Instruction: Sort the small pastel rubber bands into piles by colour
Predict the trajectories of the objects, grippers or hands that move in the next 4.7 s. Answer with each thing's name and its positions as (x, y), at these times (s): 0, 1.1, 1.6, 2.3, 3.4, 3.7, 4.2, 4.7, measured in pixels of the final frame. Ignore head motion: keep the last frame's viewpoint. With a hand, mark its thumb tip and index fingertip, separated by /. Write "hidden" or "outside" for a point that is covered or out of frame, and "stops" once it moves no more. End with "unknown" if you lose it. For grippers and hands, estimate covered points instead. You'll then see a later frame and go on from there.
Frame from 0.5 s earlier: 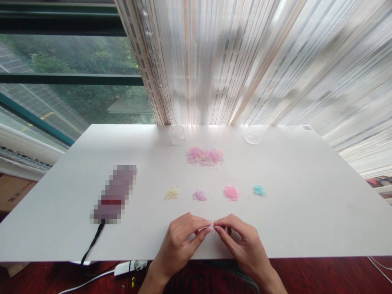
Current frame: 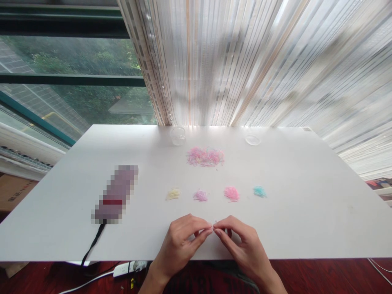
pink rubber band: hidden (217, 227) (236, 195) hidden hidden hidden hidden hidden
left hand: (209, 231)/(212, 231) (207, 228)/(210, 229) (206, 227)/(209, 229) (211, 232)/(213, 225) (206, 223)/(209, 226) (206, 222)/(209, 225) (208, 226)/(211, 221) (206, 225)/(209, 224)
right hand: (216, 230)/(211, 231) (222, 226)/(221, 231) (240, 195)/(238, 197) (235, 218)/(232, 216) (225, 220)/(225, 226) (223, 223)/(223, 227) (219, 225)/(216, 229) (217, 223)/(212, 223)

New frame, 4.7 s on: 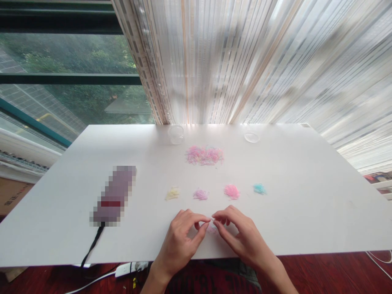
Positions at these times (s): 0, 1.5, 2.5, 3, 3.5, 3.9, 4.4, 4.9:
purple rubber band: (211, 219) (196, 203) (199, 194) hidden hidden hidden hidden hidden
left hand: (206, 224)/(209, 223) (193, 205)/(195, 204) (197, 196)/(197, 194) (211, 233)/(212, 224) (209, 227)/(211, 230) (213, 228)/(217, 225) (213, 225)/(218, 227) (209, 224)/(213, 228)
right hand: (218, 221)/(213, 222) (232, 216)/(228, 219) (231, 216)/(228, 221) (225, 227)/(224, 226) (220, 229)/(218, 230) (223, 227)/(220, 229) (224, 226)/(221, 228) (226, 226)/(223, 229)

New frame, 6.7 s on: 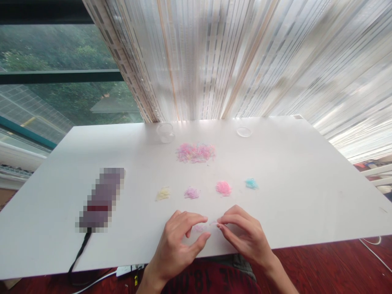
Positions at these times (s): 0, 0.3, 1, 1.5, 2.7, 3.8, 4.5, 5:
few tangled pink and yellow rubber bands: hidden (209, 225) (206, 224) (207, 225) (209, 226) (204, 224) (201, 220) (200, 221)
left hand: (207, 230)/(208, 221) (202, 224)/(206, 225) (201, 227)/(206, 230) (200, 228)/(205, 231) (203, 228)/(209, 231) (198, 225)/(203, 229) (194, 222)/(198, 225) (194, 223)/(198, 226)
right hand: (221, 224)/(217, 224) (218, 226)/(213, 225) (213, 227)/(209, 226) (212, 227)/(209, 227) (213, 228)/(209, 227) (222, 219)/(222, 221) (224, 207)/(222, 208) (206, 168)/(204, 168)

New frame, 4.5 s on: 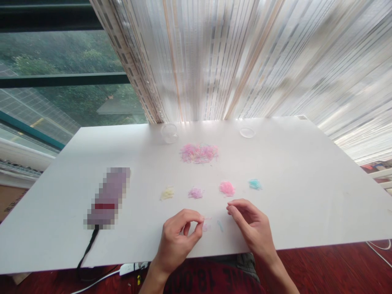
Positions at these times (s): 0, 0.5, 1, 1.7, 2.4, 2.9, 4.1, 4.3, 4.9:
few tangled pink and yellow rubber bands: (205, 220) (204, 220) (205, 222) (205, 220) (206, 219) (205, 220) (209, 212) (208, 212) (207, 216)
blue rubber band: (212, 163) (212, 163) (205, 165) (259, 184) (260, 188) hidden hidden hidden hidden
left hand: (198, 221)/(203, 224) (198, 222)/(202, 226) (198, 224)/(202, 227) (198, 223)/(202, 227) (198, 221)/(203, 225) (200, 223)/(203, 224) (195, 218)/(207, 213) (200, 220)/(206, 212) (202, 220)/(206, 218)
right hand: (228, 207)/(226, 207) (210, 169)/(207, 168) (208, 166)/(206, 169) (261, 184)/(259, 186) (264, 192)/(260, 193) (212, 223)/(209, 222) (217, 214)/(215, 219) (215, 217)/(212, 221) (212, 218)/(209, 221)

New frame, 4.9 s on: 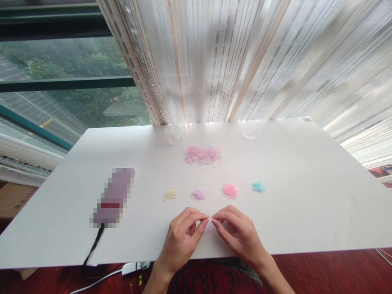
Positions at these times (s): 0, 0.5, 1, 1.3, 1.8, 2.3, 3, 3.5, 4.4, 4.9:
pink rubber band: hidden (216, 218) (238, 192) (235, 193) hidden hidden hidden hidden hidden hidden
yellow rubber band: hidden (210, 216) (208, 211) (206, 212) (207, 214) (209, 216) (209, 217) (209, 217) (208, 215) (173, 195)
left hand: (205, 221)/(209, 220) (205, 222)/(212, 218) (201, 218)/(209, 213) (200, 216)/(205, 215) (203, 220)/(209, 217) (204, 220)/(209, 218) (204, 219)/(207, 221) (204, 220)/(209, 219) (203, 217)/(207, 217) (171, 199)/(170, 200)
right hand: (215, 220)/(212, 222) (220, 217)/(218, 222) (241, 194)/(239, 195) (238, 194)/(237, 194) (213, 223)/(211, 215) (216, 218)/(212, 220) (215, 220)/(212, 219) (215, 220)/(211, 222) (218, 220)/(210, 221) (220, 217)/(213, 219)

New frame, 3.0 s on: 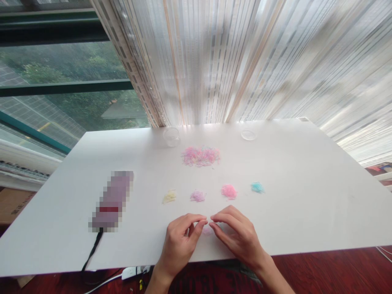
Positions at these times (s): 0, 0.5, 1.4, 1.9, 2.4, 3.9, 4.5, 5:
yellow rubber band: (208, 219) (208, 219) (207, 217) (171, 197) (168, 197) hidden hidden hidden
pink rubber band: hidden hidden hidden hidden hidden hidden (208, 228) (218, 218)
left hand: (203, 222)/(206, 223) (203, 223)/(208, 221) (203, 219)/(206, 219) (169, 202)/(169, 202) (161, 199)/(163, 199) (200, 230)/(204, 229) (202, 228)/(205, 228) (198, 224)/(201, 228)
right hand: (214, 222)/(211, 221) (214, 222)/(210, 224) (217, 222)/(209, 223) (219, 219)/(212, 220) (217, 218)/(212, 222) (211, 231)/(207, 224) (213, 228)/(209, 229) (224, 218)/(220, 219)

